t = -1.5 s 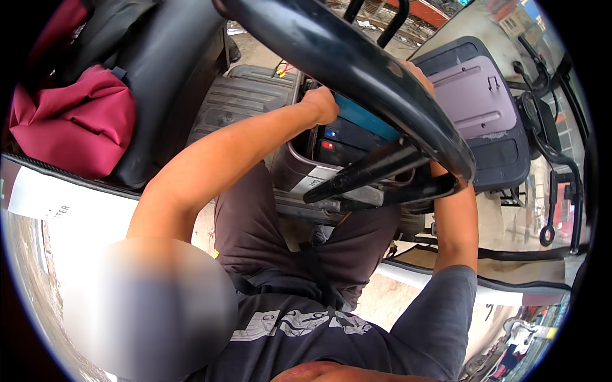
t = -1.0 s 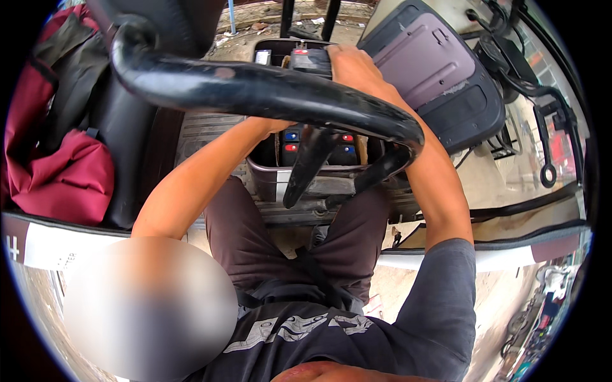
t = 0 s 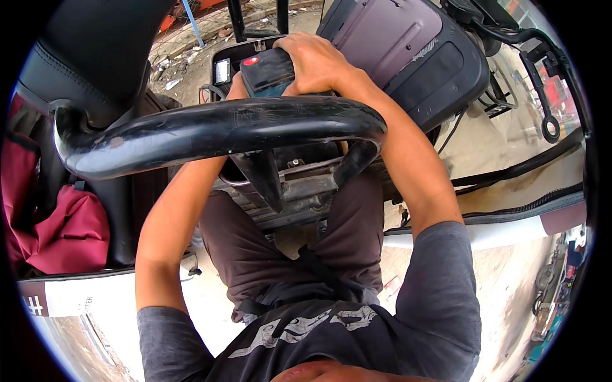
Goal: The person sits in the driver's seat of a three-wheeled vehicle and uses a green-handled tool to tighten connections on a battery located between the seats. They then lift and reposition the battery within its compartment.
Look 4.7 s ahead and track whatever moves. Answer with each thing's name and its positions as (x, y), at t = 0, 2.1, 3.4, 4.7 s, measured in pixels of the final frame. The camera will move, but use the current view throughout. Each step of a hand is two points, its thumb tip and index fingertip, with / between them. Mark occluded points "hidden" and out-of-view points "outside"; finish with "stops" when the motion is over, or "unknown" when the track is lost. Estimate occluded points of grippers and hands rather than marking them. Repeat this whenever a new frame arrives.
left hand: (277, 103)/(263, 74) (269, 85)/(255, 56) (232, 50)/(242, 53) (335, 131)/(332, 120)
right hand: (290, 88)/(280, 44) (318, 35)/(312, 52) (301, 40)/(301, 50) (303, 39)/(304, 52)

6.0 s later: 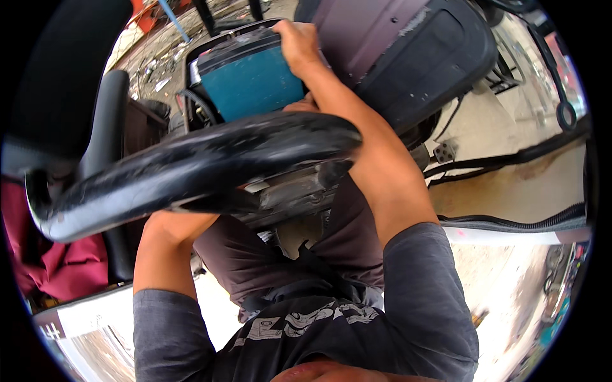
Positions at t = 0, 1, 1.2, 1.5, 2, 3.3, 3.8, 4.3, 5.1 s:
teal battery with black top: (251, 74) (256, 74) (243, 77) (249, 65) (254, 64) (267, 69) (266, 73) (269, 73) (273, 74)
left hand: (320, 128)/(320, 117) (305, 139)/(314, 116) (252, 128)/(241, 126) (230, 122)/(221, 124) (245, 82)/(218, 79) (228, 41)/(226, 46) (229, 46)/(223, 49) (230, 44)/(224, 48) (250, 52)/(238, 50)
right hand: (276, 25)/(280, 35) (282, 27)/(286, 39) (268, 26)/(268, 37) (281, 22)/(279, 34) (287, 23)/(283, 31) (303, 27)/(293, 17) (302, 32)/(292, 25) (304, 28)/(293, 23) (297, 38)/(297, 34)

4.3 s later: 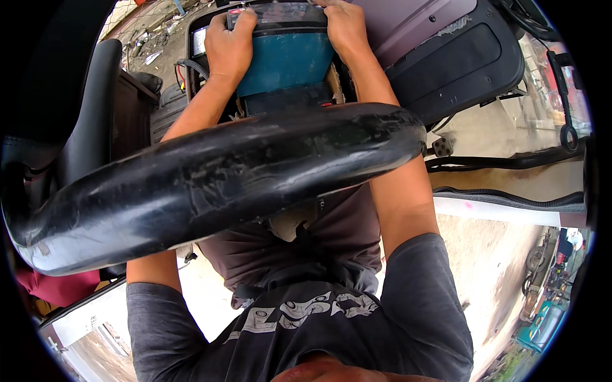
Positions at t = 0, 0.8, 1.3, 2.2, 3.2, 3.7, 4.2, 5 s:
teal battery with black top: (284, 50) (290, 51) (279, 50) (277, 56) (270, 62) (271, 46) (278, 55) hidden
left hand: (249, 13)/(238, 18) (270, 24)/(253, 22) (267, 35)/(251, 29) (259, 40)/(257, 31) (248, 46)/(250, 39) (231, 64)/(223, 49) (231, 98)/(224, 104) (211, 133)/(219, 132)
right hand: (327, 8)/(314, 1) (322, 17)/(319, 13) (301, 21)/(302, 25) (285, 23)/(297, 32) (265, 33)/(276, 40) (264, 19)/(281, 18) (221, 49)/(230, 43) (221, 61)/(235, 55)

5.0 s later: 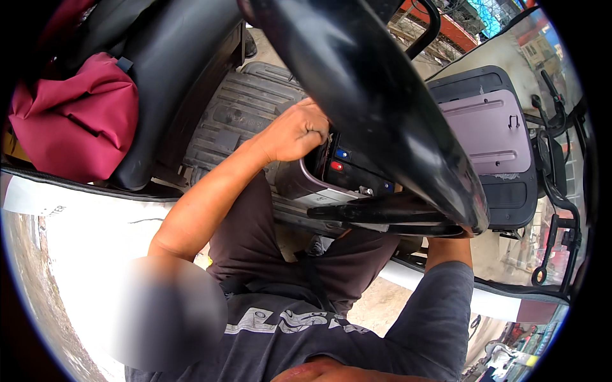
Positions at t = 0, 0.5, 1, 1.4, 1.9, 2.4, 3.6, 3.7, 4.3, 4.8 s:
teal battery with black top: hidden hidden (379, 114) (375, 115) (378, 122) (379, 121) (377, 133) (375, 133) (372, 127) (379, 130)
left hand: (315, 135)/(320, 139) (313, 133)/(323, 128) (325, 131)/(310, 130) (308, 136)/(295, 137) (323, 138)/(306, 138) (306, 145)/(299, 144) (354, 149)/(338, 126) (353, 150)/(336, 126) (341, 157)/(330, 136) (338, 161)/(330, 144)
right hand: (343, 84)/(351, 87) (359, 89)/(361, 90) (338, 90)/(343, 92) (337, 90)/(341, 95) (347, 92)/(352, 95) (340, 96)/(340, 98) (330, 107)/(336, 108) (328, 107)/(334, 107) (365, 108)/(369, 109) (356, 109)/(359, 109)

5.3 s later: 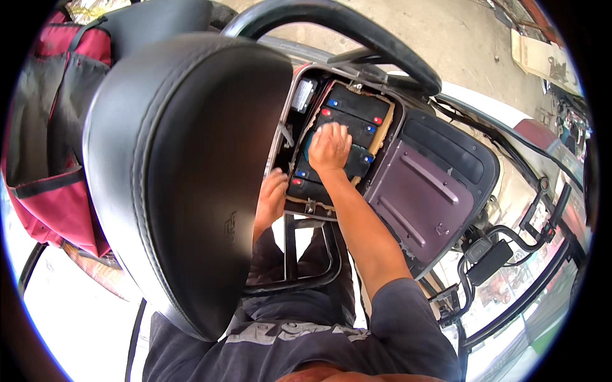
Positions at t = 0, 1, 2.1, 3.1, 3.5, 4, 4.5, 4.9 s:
left hand: (282, 188)/(286, 174) (274, 170)/(268, 155) stops
right hand: (318, 130)/(323, 132) (344, 131)/(350, 129) (323, 121)/(329, 118) (316, 117)/(322, 113) (315, 119)/(321, 115) (315, 115)/(321, 114) (316, 118)/(320, 115) (332, 122)/(337, 120)

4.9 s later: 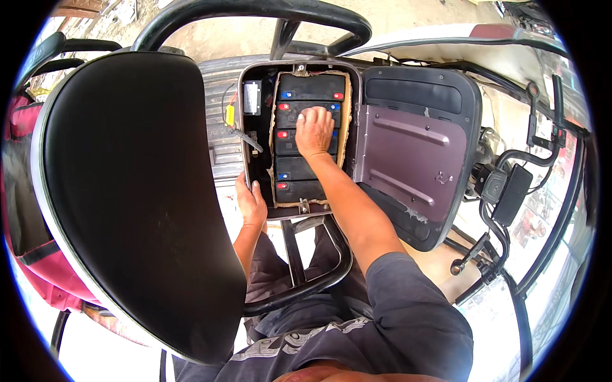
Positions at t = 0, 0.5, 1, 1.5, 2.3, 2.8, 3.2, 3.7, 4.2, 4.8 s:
left hand: (254, 182)/(246, 172) (255, 183)/(246, 171) (250, 178)/(243, 168) (245, 177)/(239, 166) (244, 185)/(239, 161) (248, 169)/(244, 148) (237, 191)/(229, 176) (228, 215)/(234, 206) (225, 217)/(227, 205) (252, 215)/(258, 206)
right hand: (295, 117)/(300, 114) (298, 117)/(305, 114) (313, 133)/(314, 129) (309, 155)/(306, 159) (265, 197)/(271, 192) (276, 195)/(274, 186) (306, 184)/(303, 171) (315, 167)/(312, 163) (312, 179)/(313, 168) (324, 198)/(316, 189)

